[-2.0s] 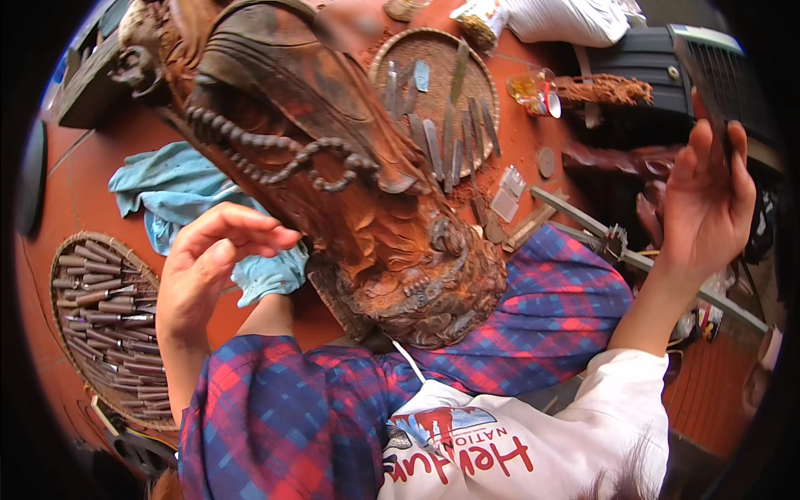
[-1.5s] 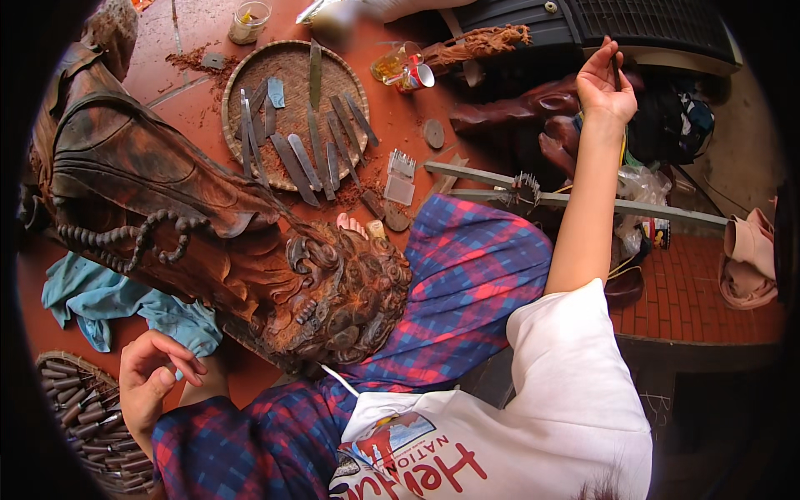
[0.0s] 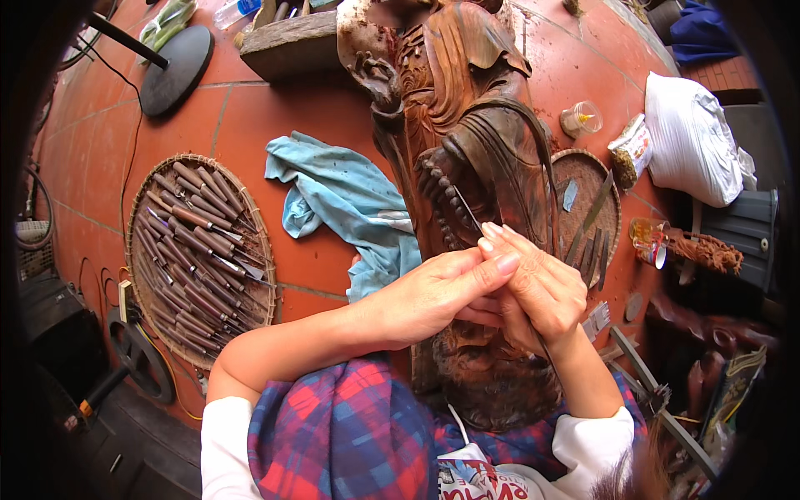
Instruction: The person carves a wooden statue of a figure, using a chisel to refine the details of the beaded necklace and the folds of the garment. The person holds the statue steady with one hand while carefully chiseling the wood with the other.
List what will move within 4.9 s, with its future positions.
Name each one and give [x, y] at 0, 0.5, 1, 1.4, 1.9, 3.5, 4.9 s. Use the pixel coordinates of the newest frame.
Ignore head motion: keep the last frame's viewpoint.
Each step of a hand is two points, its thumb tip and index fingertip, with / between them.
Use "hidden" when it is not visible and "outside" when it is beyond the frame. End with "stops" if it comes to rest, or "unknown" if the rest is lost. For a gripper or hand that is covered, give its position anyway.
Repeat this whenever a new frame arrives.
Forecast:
long flat metal chisel blade: [512, 285] [511, 271] [525, 265] [513, 269] [530, 272] [562, 200] [580, 284]
left hand: [512, 241]/[529, 281] [511, 236]/[522, 270] [525, 226]/[536, 258] [514, 245]/[527, 280] [515, 232]/[538, 264] [522, 321]/[572, 265] [467, 273]/[470, 238]
right hand: [503, 273]/[492, 242] [494, 266]/[492, 229] [506, 251]/[501, 217] [502, 263]/[494, 234] [504, 261]/[497, 230] [523, 191]/[524, 185] [494, 275]/[512, 265]

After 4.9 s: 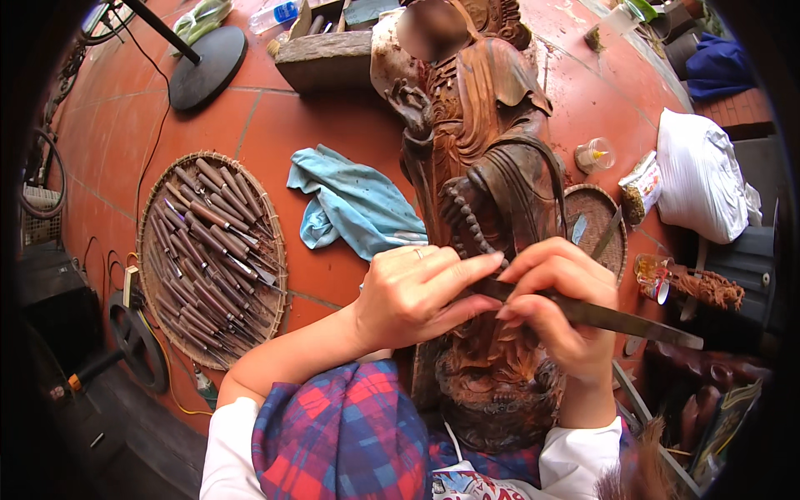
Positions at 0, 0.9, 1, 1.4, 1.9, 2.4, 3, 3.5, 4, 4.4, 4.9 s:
long flat metal chisel blade: [585, 312] [436, 314] [441, 309] [459, 317] [473, 319] [443, 328] [428, 338] [596, 302] [576, 324] [573, 323] [565, 346]
left hand: [480, 296]/[486, 263] [473, 239]/[454, 222] [474, 229]/[457, 216] [472, 241]/[455, 234] [474, 235]/[460, 227] [465, 237]/[443, 225] [469, 251]/[460, 220] [384, 242]/[381, 262] [407, 315]/[402, 320] [409, 315]/[403, 320] [429, 270]/[431, 262]
right hand: [507, 298]/[524, 291] [415, 435]/[438, 361] [419, 430]/[444, 354] [460, 438]/[473, 362] [476, 437]/[487, 360] [443, 440]/[456, 361] [517, 404]/[496, 335] [659, 237]/[648, 255] [619, 265]/[581, 314] [630, 279]/[578, 305] [575, 338]/[553, 302]

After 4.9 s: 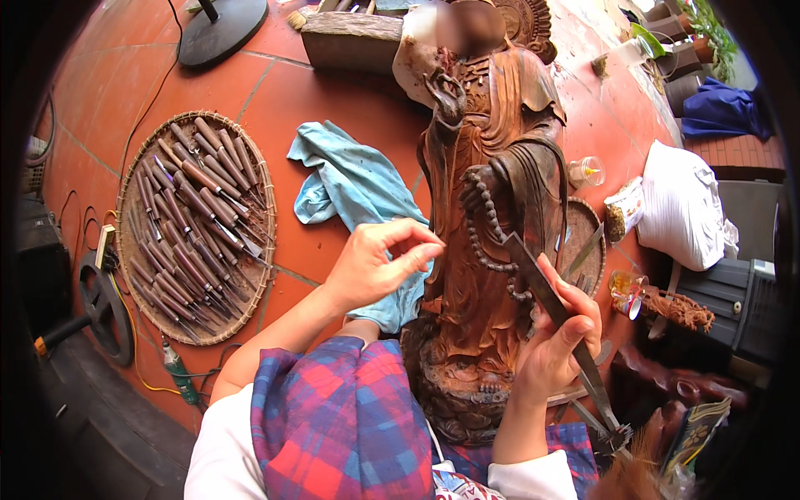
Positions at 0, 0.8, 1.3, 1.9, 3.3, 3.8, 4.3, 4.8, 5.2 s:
long flat metal chisel blade: [565, 327] [531, 298] [525, 277] [546, 316] [532, 292] [541, 291] [528, 273] [530, 300] [520, 286]
left hand: [433, 253]/[433, 246] [488, 300]/[508, 226] [476, 289]/[491, 207] [487, 327]/[511, 245] [488, 315]/[496, 220] [494, 313]/[508, 222] [488, 297]/[492, 203] [482, 304]/[490, 215] [483, 297]/[488, 211]
right hand: [577, 318]/[553, 289] [502, 249]/[499, 257] [491, 238]/[489, 238] [513, 275]/[509, 280] [498, 246]/[495, 255] [509, 242]/[501, 260] [499, 226]/[493, 239] [493, 244]/[492, 251] [488, 233]/[488, 238]

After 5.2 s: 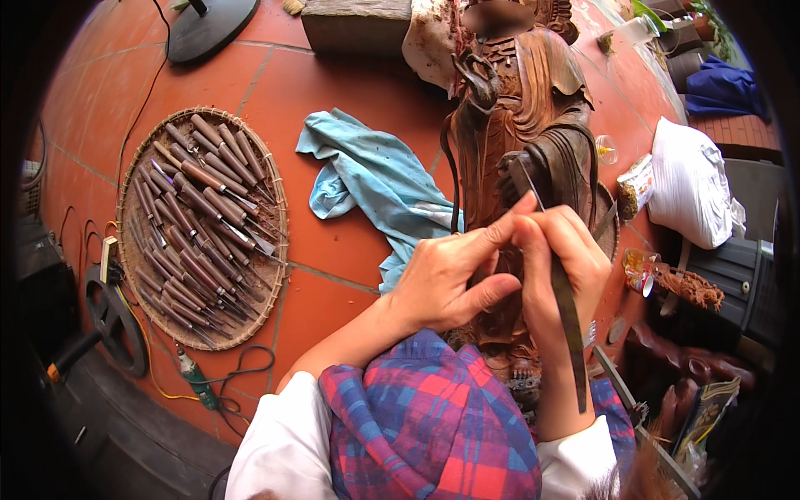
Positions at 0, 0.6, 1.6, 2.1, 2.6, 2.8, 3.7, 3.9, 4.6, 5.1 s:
long flat metal chisel blade: [560, 278] [531, 277] [554, 273] [566, 264] [595, 274] [595, 265] [561, 281] [545, 286] [546, 299] [529, 300]
left hand: [523, 290]/[522, 200] [506, 278]/[513, 205] [510, 273]/[512, 191] [512, 271]/[517, 187] [525, 283]/[538, 199] [529, 286]/[544, 206] [516, 290]/[526, 208] [509, 286]/[519, 205] [504, 297]/[524, 226] [502, 295]/[521, 221]
right hand: [527, 224]/[528, 229] [508, 227]/[513, 230] [522, 219]/[522, 227] [531, 213]/[527, 226] [561, 216]/[545, 237] [570, 216]/[552, 238] [533, 237]/[530, 244] [520, 233]/[519, 238] [523, 250]/[521, 257] [508, 249]/[513, 255]

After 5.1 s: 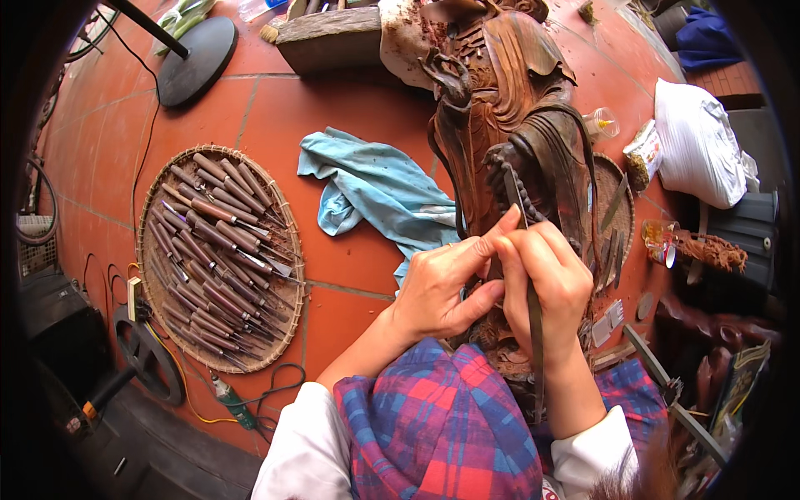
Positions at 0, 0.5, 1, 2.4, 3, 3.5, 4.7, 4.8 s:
long flat metal chisel blade: [532, 292] [542, 317] [539, 306] [544, 298] [558, 316] [573, 307] [573, 303] [557, 292]
left hand: [507, 290]/[515, 213] [505, 302]/[516, 225] [504, 301]/[516, 231] [507, 301]/[522, 223] [508, 305]/[525, 227] [514, 299]/[528, 219] [517, 296]/[534, 217] [513, 294]/[525, 216]
right hand: [503, 244]/[509, 250] [507, 261]/[512, 268] [510, 264]/[516, 272] [512, 253]/[513, 257] [522, 264]/[521, 272] [530, 253]/[535, 261] [530, 246]/[529, 250] [526, 251]/[523, 255]

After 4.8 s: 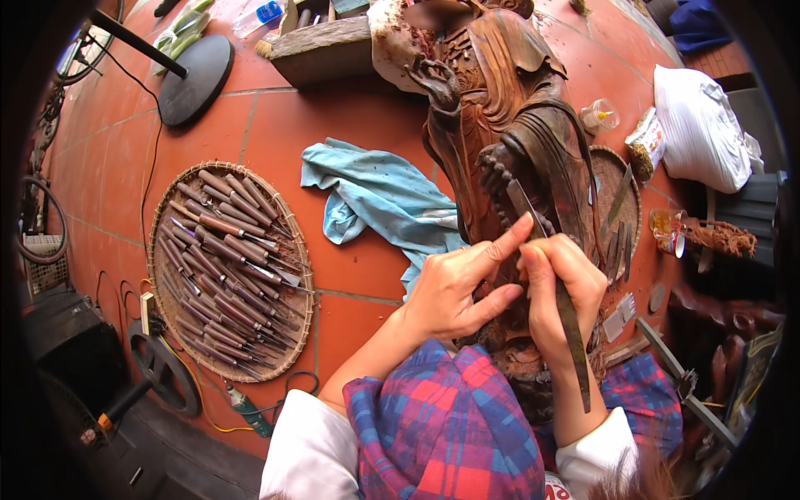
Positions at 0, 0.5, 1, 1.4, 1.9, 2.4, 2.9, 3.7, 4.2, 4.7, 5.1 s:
long flat metal chisel blade: [560, 290] [555, 290] [573, 297] [577, 310] [527, 298] [553, 330] [541, 310] [590, 316] [600, 297] [592, 312] [574, 311]
left hand: [517, 294]/[525, 215] [514, 289]/[521, 210] [518, 302]/[533, 228] [519, 308]/[533, 232] [504, 295]/[510, 225] [511, 312]/[533, 248] [507, 309]/[525, 240] [523, 315]/[542, 252] [525, 309]/[548, 243] [525, 308]/[545, 241] [524, 312]/[539, 247]
right hand: [526, 251]/[524, 255] [521, 245]/[517, 257] [550, 253]/[533, 273] [548, 268]/[535, 285] [500, 262]/[502, 262] [520, 289]/[526, 291] [512, 283]/[519, 283] [554, 285]/[550, 293] [569, 263]/[556, 286] [553, 277]/[548, 286] [541, 285]/[543, 289]

